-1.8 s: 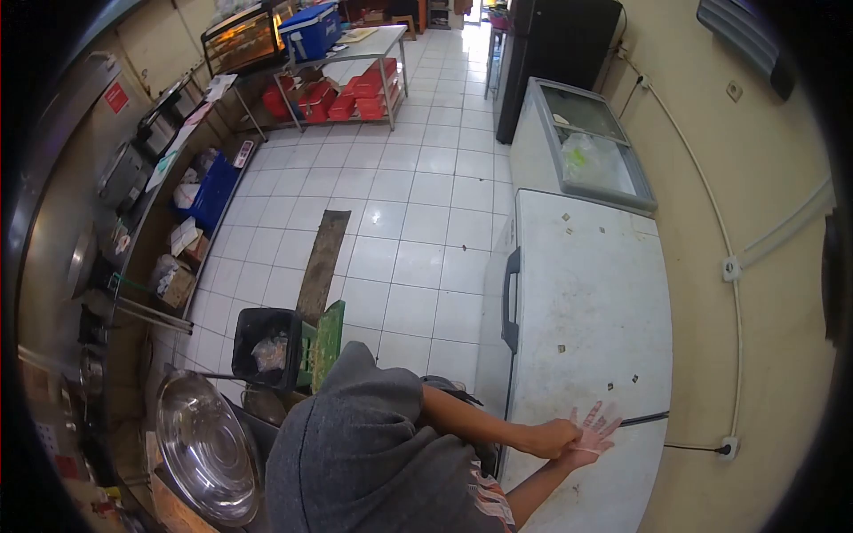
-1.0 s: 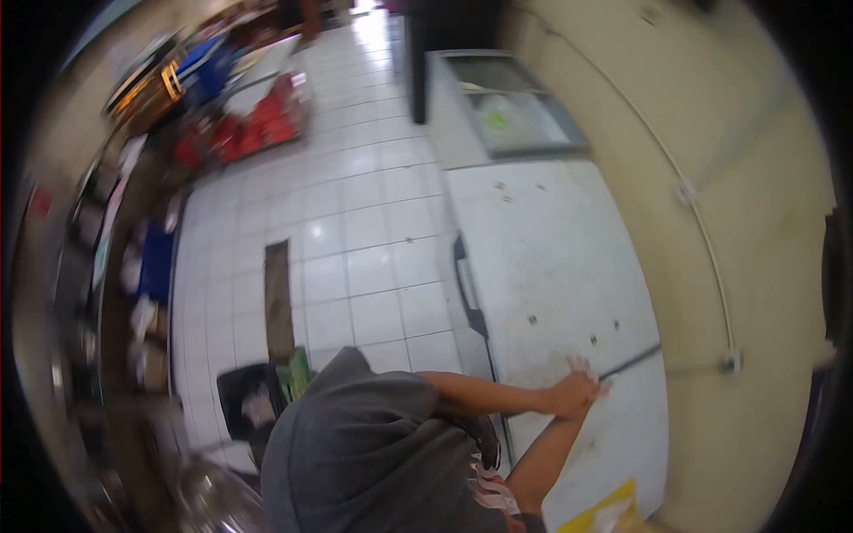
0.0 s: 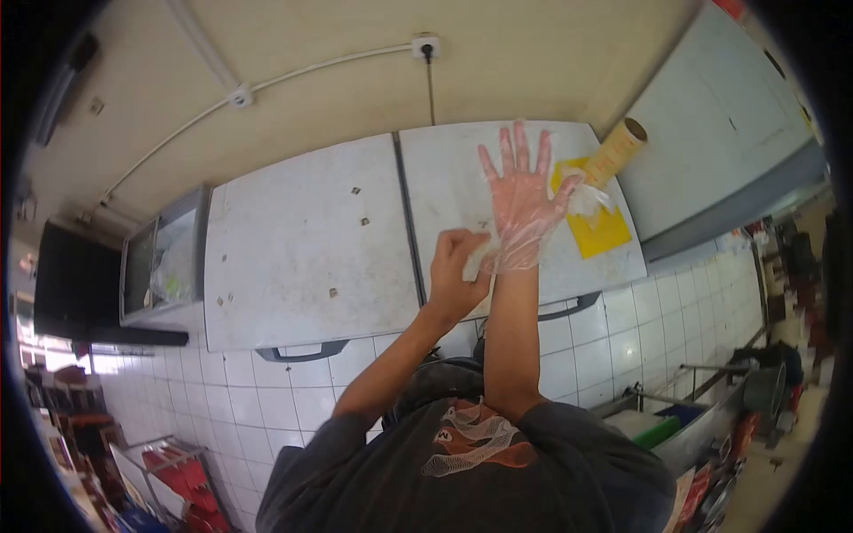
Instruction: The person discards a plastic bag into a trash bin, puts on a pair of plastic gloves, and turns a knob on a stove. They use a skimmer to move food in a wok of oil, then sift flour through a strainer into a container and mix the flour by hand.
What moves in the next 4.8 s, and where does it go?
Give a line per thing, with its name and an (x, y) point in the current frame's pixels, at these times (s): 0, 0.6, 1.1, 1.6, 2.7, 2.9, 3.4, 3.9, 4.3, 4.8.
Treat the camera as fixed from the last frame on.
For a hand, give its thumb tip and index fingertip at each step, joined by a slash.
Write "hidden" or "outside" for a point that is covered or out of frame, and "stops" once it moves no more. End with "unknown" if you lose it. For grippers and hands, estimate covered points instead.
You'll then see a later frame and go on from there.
clear plastic glove: hidden hidden hidden hidden hidden hidden (634, 230) (619, 230) (576, 270) (404, 376)
left hand: (491, 251)/(491, 236) (671, 272)/(674, 256) (705, 253)/(716, 244) (696, 258)/(702, 257) (580, 178)/(571, 172) (588, 200)/(583, 180) (586, 222)/(582, 206) (618, 247)/(612, 243) (552, 271)/(542, 272) (384, 379)/(357, 372)
right hand: (586, 179)/(545, 130) (770, 296)/(780, 238) (759, 230)/(752, 192) (751, 211)/(738, 175) (602, 219)/(610, 216) (599, 221)/(601, 221) (637, 246)/(634, 249) (622, 260)/(622, 252) (593, 256)/(594, 244) (405, 361)/(397, 353)

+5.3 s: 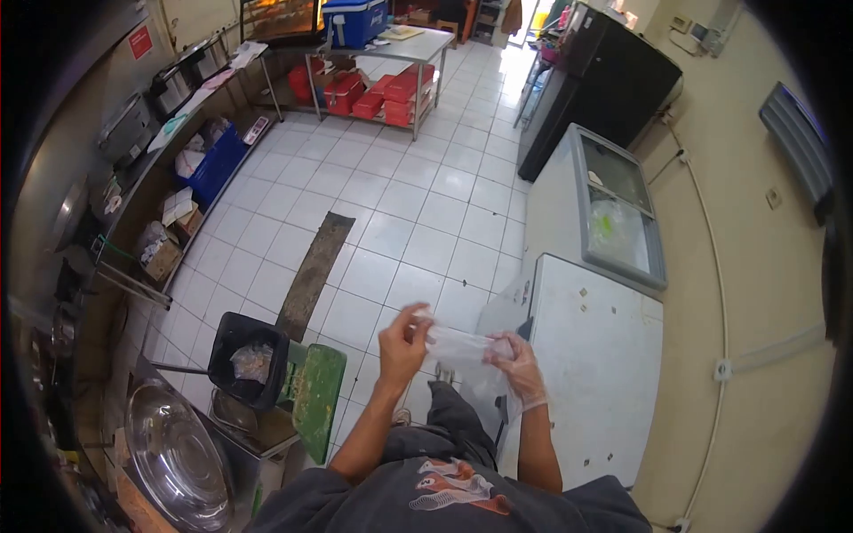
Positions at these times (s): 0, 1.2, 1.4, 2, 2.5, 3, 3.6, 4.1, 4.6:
clear plastic glove: (464, 352) (326, 86) (315, 81) (270, 106) (276, 96) (274, 85) (273, 74) (269, 75) (269, 65)
left hand: (429, 320)/(427, 307) (313, 89)/(318, 92) (296, 81)/(302, 82) (257, 107)/(263, 103) (259, 111)/(261, 111) (275, 87)/(275, 89) (271, 70)/(265, 67) (268, 83)/(271, 83) (256, 72)/(269, 68)
right hand: (489, 353)/(491, 336) (333, 85)/(337, 80) (330, 69)/(332, 66) (284, 99)/(283, 106) (291, 78)/(293, 80) (275, 81)/(281, 78) (283, 70)/(284, 69) (273, 79)/(273, 79) (265, 72)/(264, 69)

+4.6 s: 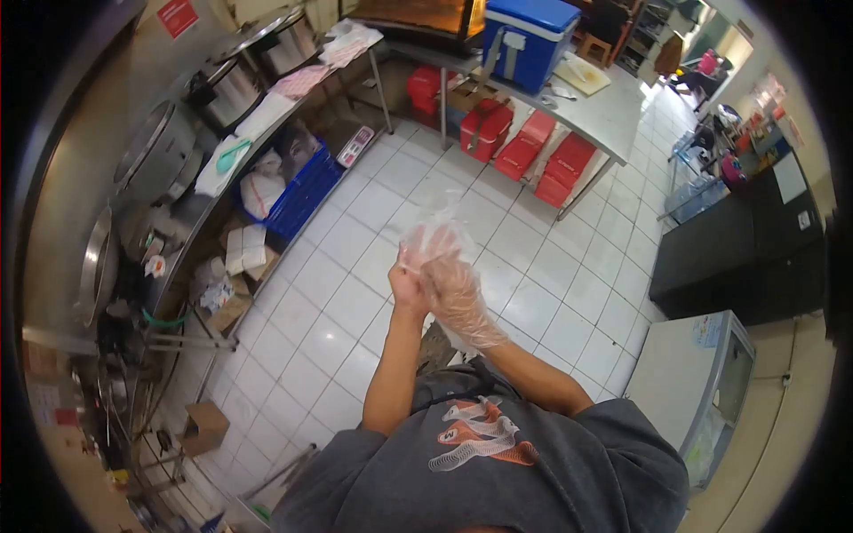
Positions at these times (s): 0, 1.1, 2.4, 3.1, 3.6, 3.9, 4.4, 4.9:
clear plastic glove: (433, 240) (425, 241) (401, 197) (345, 150) (307, 119) (316, 101) (160, 252) (117, 374)
left hand: (397, 244)/(426, 224) (415, 244)/(411, 223) (372, 177)/(388, 175) (320, 112)/(311, 112) (240, 145)/(248, 63) (236, 115)/(236, 55) (130, 256)/(117, 242) (99, 368)/(100, 373)
right hand: (427, 280)/(426, 273) (421, 257)/(433, 244) (398, 212)/(386, 193) (375, 185)/(356, 164) (383, 167)/(387, 156) (376, 159)/(367, 152) (211, 241)/(201, 225) (149, 372)/(133, 381)

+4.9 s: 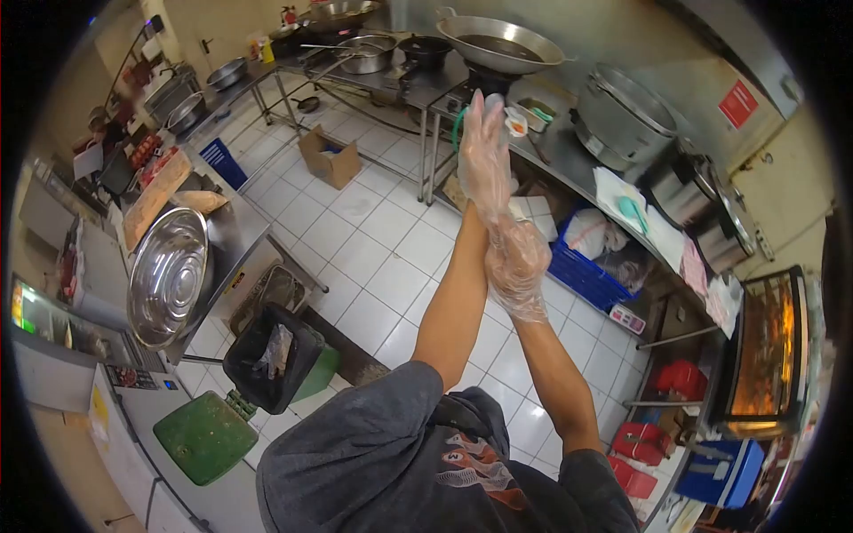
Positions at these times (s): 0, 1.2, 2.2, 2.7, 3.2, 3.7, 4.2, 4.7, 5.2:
black stove knob: hidden hidden (418, 48) (434, 73) (448, 95) (448, 84) (447, 90) hidden hidden
left hand: (492, 122)/(460, 100) (270, 51)/(255, 52) (320, 7)/(292, 3) (300, 34)/(299, 35) (302, 77)/(302, 85) (297, 120)/(296, 124) (300, 126)/(298, 130) (289, 120)/(267, 119) (254, 121)/(255, 125)
right hand: (501, 237)/(495, 214) (319, 71)/(318, 57) (355, 67)/(366, 58) (454, 112)/(445, 115) (456, 110)/(452, 108) (449, 99)/(448, 103) (447, 104)/(449, 107) (384, 102)/(414, 107) (371, 76)/(377, 79)

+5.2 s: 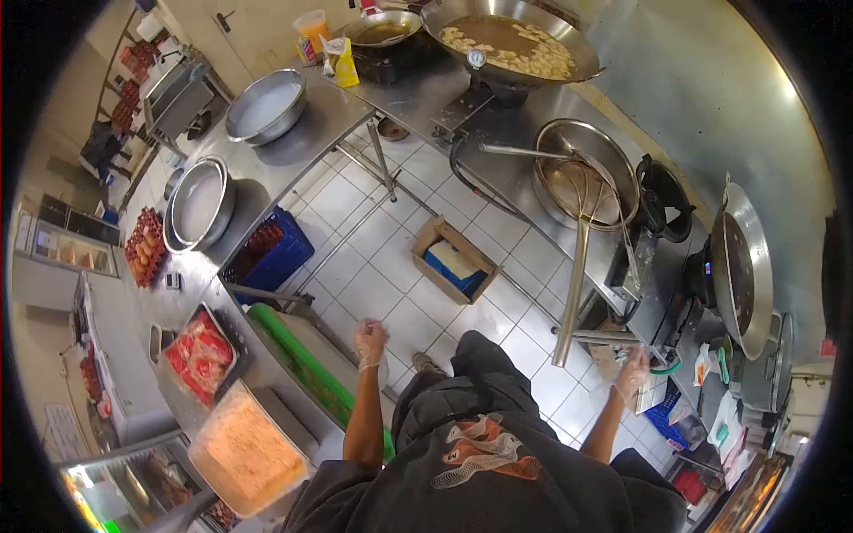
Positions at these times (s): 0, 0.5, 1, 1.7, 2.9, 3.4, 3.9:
dial probe thermometer: (476, 59) (476, 59) (476, 59) (529, 134) (550, 97) (536, 82) (545, 79)
left hand: (377, 320)/(380, 326) (357, 250)/(354, 252) (354, 184)/(352, 185) (367, 156)/(366, 155) (437, 132)/(437, 133) stops
right hand: (632, 348)/(633, 345) (547, 171)/(554, 173) (454, 54)/(468, 39) (460, 42)/(477, 40) (471, 50)/(481, 55) (466, 48)/(488, 60) (501, 52)/(516, 62)

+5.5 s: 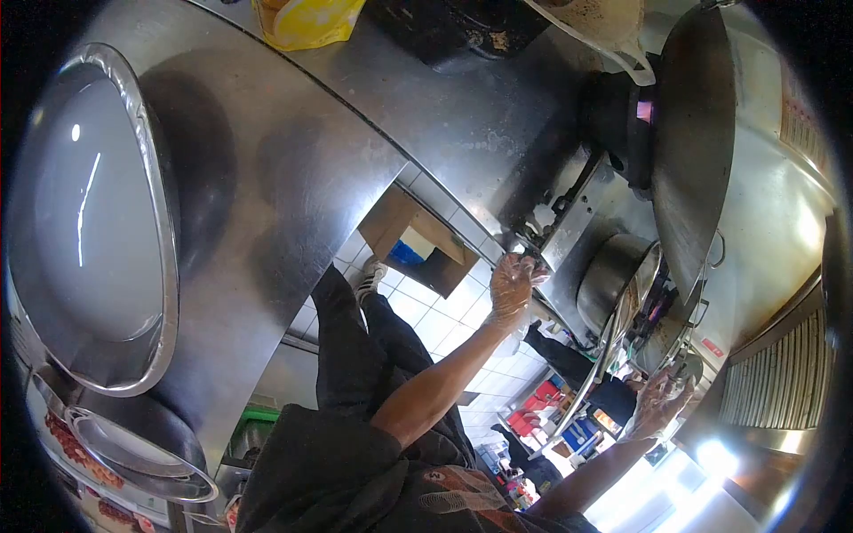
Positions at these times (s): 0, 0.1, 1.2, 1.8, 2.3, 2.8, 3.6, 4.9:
dial probe thermometer: (676, 369) (677, 372) (639, 444) (651, 394) (654, 384) stops
metal tongs: hidden hidden (615, 358) (615, 358) (615, 358) (621, 356) (632, 353) (659, 372)
left hand: (531, 261)/(525, 257) (531, 259)/(525, 255) (386, 353)/(386, 354) (464, 346)/(460, 343) (468, 377)/(460, 372) (478, 380)/(476, 377) (575, 418)/(570, 414) (489, 400)/(481, 396)
right hand: (686, 376)/(687, 372) (686, 379)/(687, 375) (639, 462)/(635, 456) (658, 405)/(655, 406) (658, 391)/(655, 391) (657, 386)/(656, 389) (618, 364)/(629, 354) (661, 381)/(657, 383)

